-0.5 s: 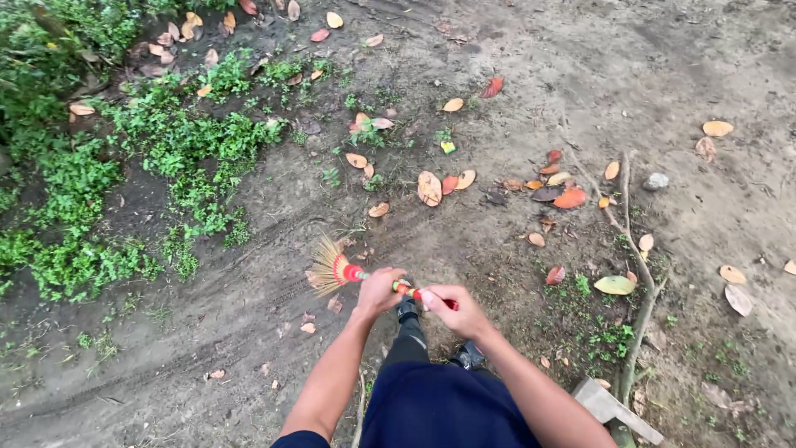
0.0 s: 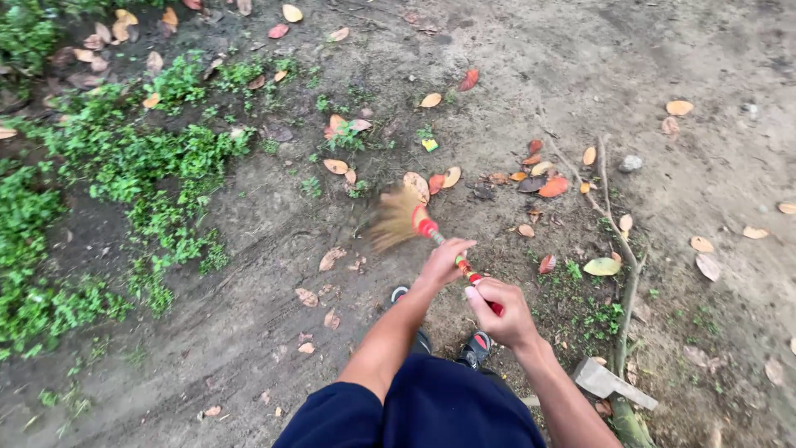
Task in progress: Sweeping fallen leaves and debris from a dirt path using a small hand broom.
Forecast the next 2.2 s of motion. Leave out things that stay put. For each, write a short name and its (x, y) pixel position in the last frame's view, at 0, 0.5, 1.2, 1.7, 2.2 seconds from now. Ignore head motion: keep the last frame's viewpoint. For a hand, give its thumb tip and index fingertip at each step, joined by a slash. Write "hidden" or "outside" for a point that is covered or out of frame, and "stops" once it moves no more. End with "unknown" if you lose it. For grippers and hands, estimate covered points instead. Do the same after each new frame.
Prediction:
straw hand broom with red handle: (434, 234) (481, 186) (358, 263) (387, 178) (316, 209)
large pale orange leaf: (417, 185) (561, 91) (537, 117) stops
small tan leaf: (451, 177) (589, 70) (546, 99) stops
left hand: (470, 244)/(471, 243) (504, 223)/(513, 212) (393, 276)/(394, 266) (421, 206)/(422, 194) (380, 217)/(374, 198)
right hand: (470, 293)/(481, 307) (499, 299)/(512, 302) (413, 278)/(413, 290) (378, 280)/(398, 282) (398, 220)/(414, 234)

